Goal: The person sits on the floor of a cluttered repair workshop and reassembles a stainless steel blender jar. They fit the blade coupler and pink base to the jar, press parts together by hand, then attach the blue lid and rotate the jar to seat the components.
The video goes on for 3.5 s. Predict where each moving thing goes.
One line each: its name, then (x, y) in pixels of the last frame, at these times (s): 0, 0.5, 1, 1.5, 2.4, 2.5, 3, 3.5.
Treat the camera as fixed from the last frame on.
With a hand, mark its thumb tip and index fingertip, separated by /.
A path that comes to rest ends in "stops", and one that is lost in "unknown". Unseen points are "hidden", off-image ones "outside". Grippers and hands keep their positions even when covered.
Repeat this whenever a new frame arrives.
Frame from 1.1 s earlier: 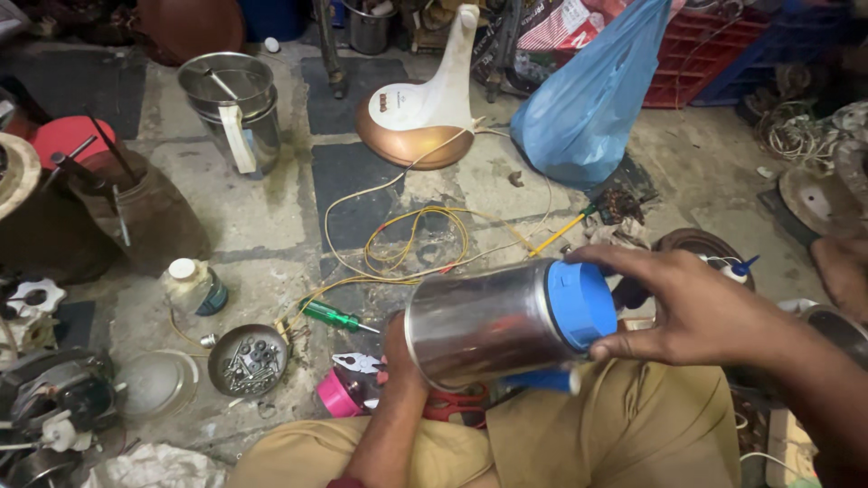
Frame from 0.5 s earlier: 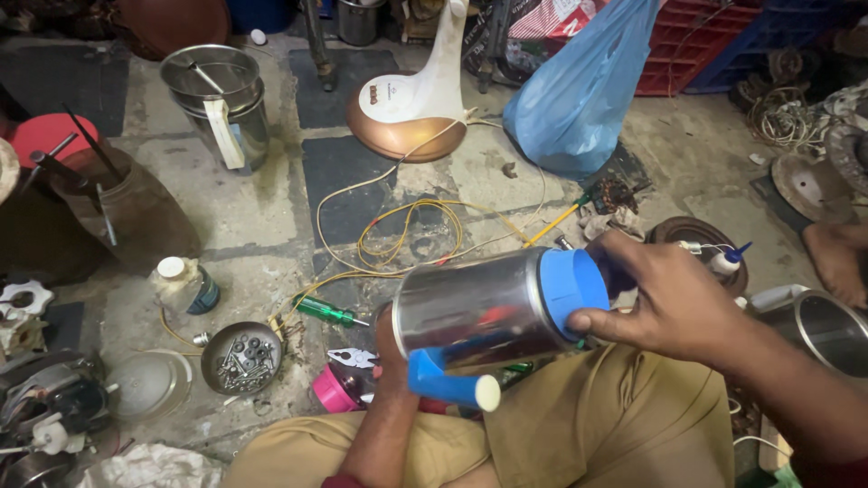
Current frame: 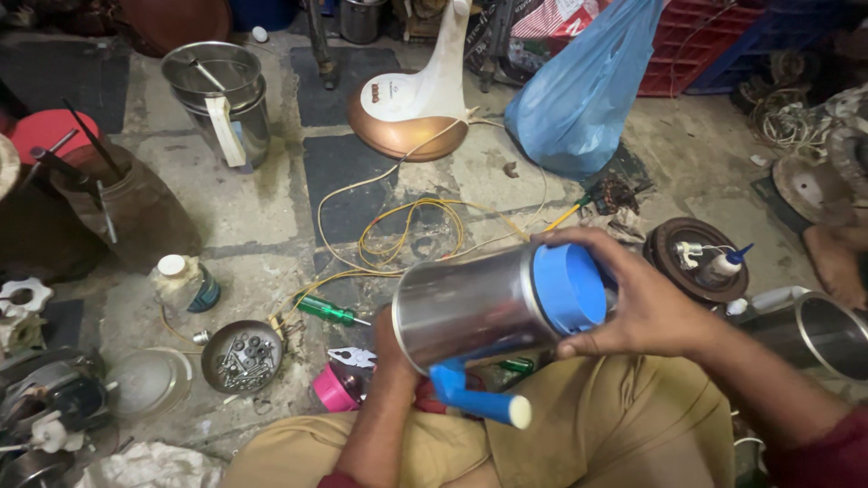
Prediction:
steel blender jar with blue base and handle: (491, 308) (492, 309) (496, 312) (496, 315) (511, 314) (510, 316) (517, 314) (506, 315)
right hand: (563, 357)/(549, 237) (560, 324)/(557, 241) (565, 317)/(550, 228) (576, 270)/(567, 229) (604, 257)/(564, 247) (611, 262)/(575, 229) (596, 271)/(578, 252) (588, 289)/(567, 231)

